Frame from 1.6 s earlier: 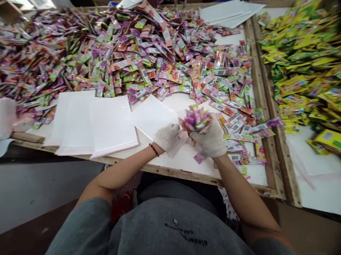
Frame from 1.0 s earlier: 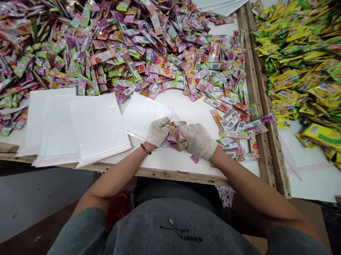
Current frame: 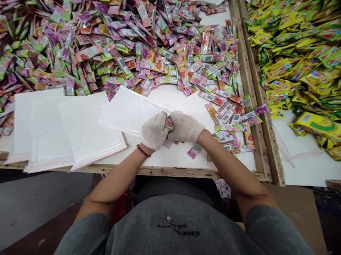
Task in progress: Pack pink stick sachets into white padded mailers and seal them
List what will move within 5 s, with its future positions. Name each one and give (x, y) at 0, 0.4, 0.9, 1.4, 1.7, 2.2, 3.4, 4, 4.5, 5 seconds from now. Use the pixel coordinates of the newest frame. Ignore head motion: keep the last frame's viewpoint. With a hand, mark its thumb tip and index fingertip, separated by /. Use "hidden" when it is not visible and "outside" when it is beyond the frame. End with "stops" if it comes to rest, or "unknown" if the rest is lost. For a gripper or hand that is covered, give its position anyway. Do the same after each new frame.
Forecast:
white padded mailer: (133, 115) (128, 115) (136, 117) (161, 107) (168, 49) (172, 43) (164, 113) (163, 105) (168, 99) (166, 102)
bunch of pink stick sachets: (169, 127) (171, 130) (174, 113) (182, 54) outside (195, 53) hidden hidden hidden hidden
pink adhesive backing strip: hidden hidden hidden hidden hidden hidden (178, 148) (173, 135) (213, 140) (265, 147)
left hand: (165, 120)/(164, 123) (165, 122)/(166, 125) (153, 106)/(151, 111) (152, 71)/(146, 78) (139, 3)/(121, 21) unknown
right hand: (170, 135)/(170, 130) (168, 124)/(167, 122) (191, 97)/(188, 94) (188, 60)/(200, 71) outside (209, 53)/(226, 64) (180, 138)/(178, 141) (181, 135)/(179, 136) (241, 134)/(232, 130) (191, 121)/(190, 125)

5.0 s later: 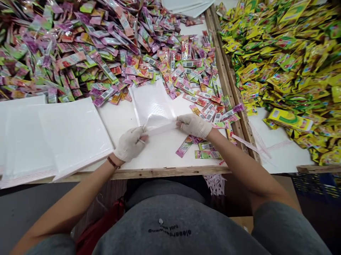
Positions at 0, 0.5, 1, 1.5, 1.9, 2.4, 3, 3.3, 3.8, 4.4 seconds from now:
bunch of pink stick sachets: hidden hidden hidden hidden hidden (164, 100) (168, 108) (178, 121) (175, 98) (179, 99)
small bunch of pink and green sachets: hidden hidden hidden hidden hidden (190, 113) (186, 127) (205, 113) (191, 110) (194, 96)
left hand: (146, 136)/(146, 136) (142, 126)/(137, 124) unknown
right hand: (178, 123)/(177, 127) (170, 116)/(173, 111) (177, 133)/(173, 128) (173, 126)/(176, 111) (196, 110)/(190, 111) (193, 119)/(189, 115) (189, 126)/(184, 126) (206, 118)/(207, 113) (198, 114)/(194, 109) (193, 102)/(192, 96)

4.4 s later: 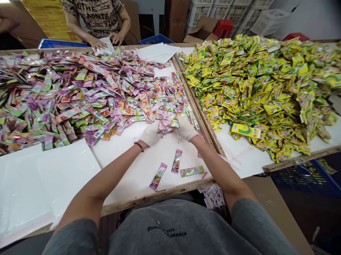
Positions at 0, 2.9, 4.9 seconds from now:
bunch of pink stick sachets: (163, 128) (178, 133) (150, 127)
small bunch of pink and green sachets: (174, 124) (205, 110) (173, 129)
left hand: (161, 132)/(161, 124) (177, 139)/(175, 133) (146, 129)/(149, 128)
right hand: (174, 129)/(173, 124) (198, 114)/(204, 113) (177, 137)/(177, 132)

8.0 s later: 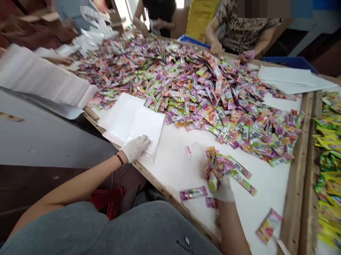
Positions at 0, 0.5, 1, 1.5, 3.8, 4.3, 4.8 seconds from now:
white padded mailer: (146, 132) (185, 148) (190, 142) (196, 137) (221, 137) (251, 123) (234, 146)
bunch of pink stick sachets: (217, 167) (231, 174) (204, 173) (205, 165) (257, 121) (271, 120) (228, 172)
left hand: (139, 149)/(147, 146) (198, 172)/(198, 170) (204, 158)/(206, 158) (206, 156)/(206, 159) (229, 117)/(226, 120) (247, 101)/(245, 107) (227, 162)/(229, 164)
right hand: (211, 169)/(212, 164) (214, 176)/(223, 176) (206, 181)/(207, 168) (201, 172)/(206, 160) unknown

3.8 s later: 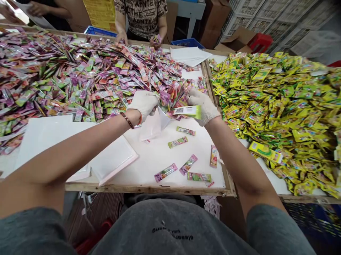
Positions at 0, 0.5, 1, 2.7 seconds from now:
white padded mailer: (156, 122) (169, 101) (165, 123) (169, 128)
bunch of pink stick sachets: (175, 98) (181, 94) (182, 144) hidden
left hand: (158, 102)/(156, 106) (159, 85)/(161, 90) (177, 137)/(179, 138) (178, 130)/(180, 127)

